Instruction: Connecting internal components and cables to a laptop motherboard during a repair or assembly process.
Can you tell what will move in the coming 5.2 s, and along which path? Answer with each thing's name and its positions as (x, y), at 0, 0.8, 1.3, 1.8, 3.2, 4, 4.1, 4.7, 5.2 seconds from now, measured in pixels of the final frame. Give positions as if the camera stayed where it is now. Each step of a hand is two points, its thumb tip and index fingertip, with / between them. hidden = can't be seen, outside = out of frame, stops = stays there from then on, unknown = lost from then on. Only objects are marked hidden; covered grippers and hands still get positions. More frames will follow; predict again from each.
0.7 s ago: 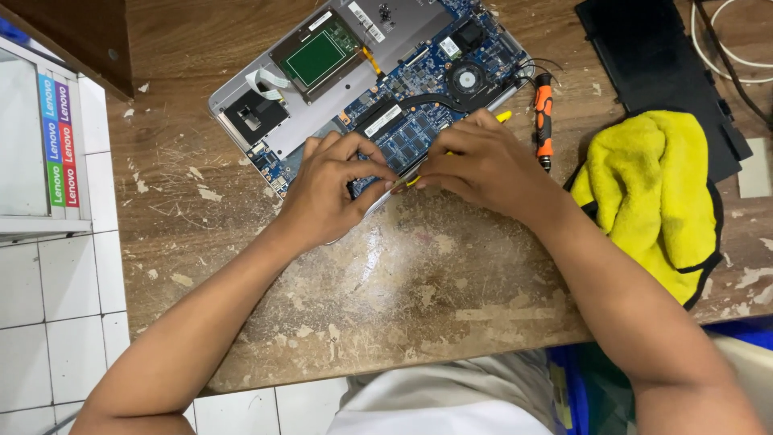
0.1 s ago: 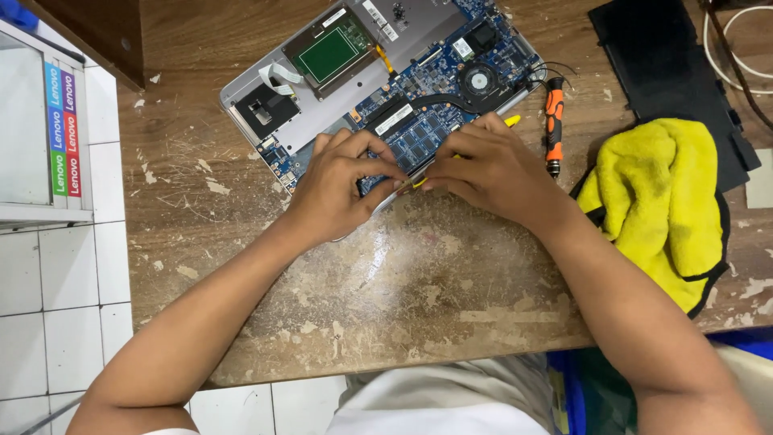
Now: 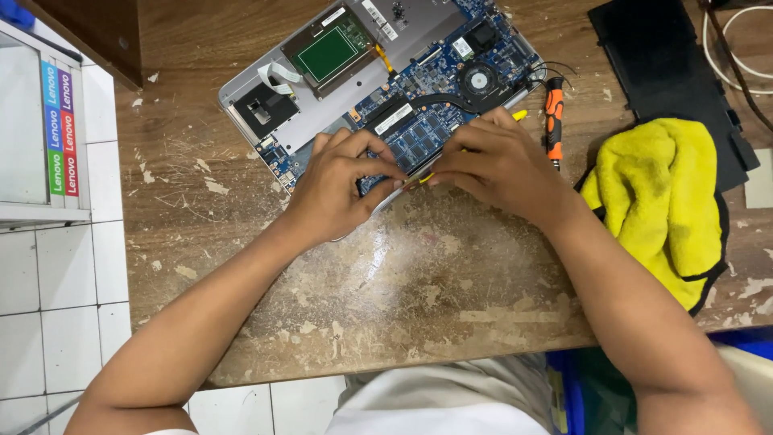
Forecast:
open silver laptop with exposed motherboard: (379, 97) (379, 97) (380, 96) (382, 99) (397, 123) stops
yellow tweezers: (471, 149) (490, 139) (510, 133) (510, 141) (501, 188) (456, 211) (451, 216) stops
left hand: (397, 185)/(400, 183) (395, 185)/(400, 182) (395, 197)/(401, 184) (391, 206)/(397, 190) (373, 228)/(381, 218) (378, 232)/(378, 219) (377, 232)/(378, 221) (378, 224)/(377, 220) (377, 225)/(378, 207)
right hand: (426, 179)/(433, 175) (445, 165)/(452, 159) (472, 153)/(466, 133) (476, 158)/(469, 144) (453, 211)/(442, 176) (431, 213)/(423, 206) (430, 217)/(420, 212) (428, 225)/(421, 218) (430, 223)/(425, 218)

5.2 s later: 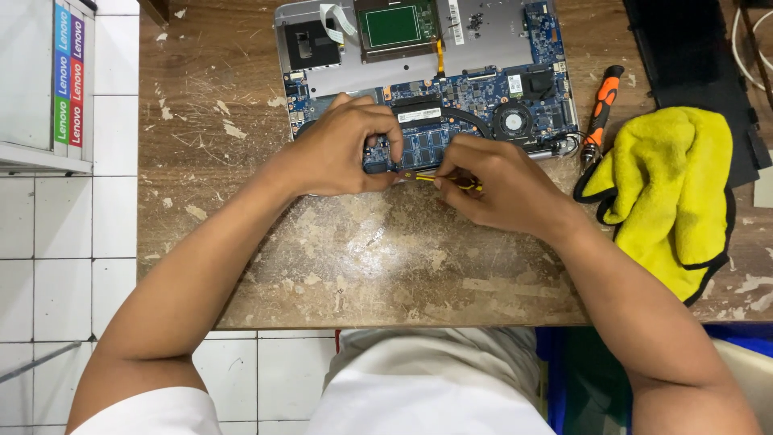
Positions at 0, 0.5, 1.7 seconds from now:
left hand: (394, 182)/(397, 163) (392, 179)/(398, 152) (390, 177)/(398, 147)

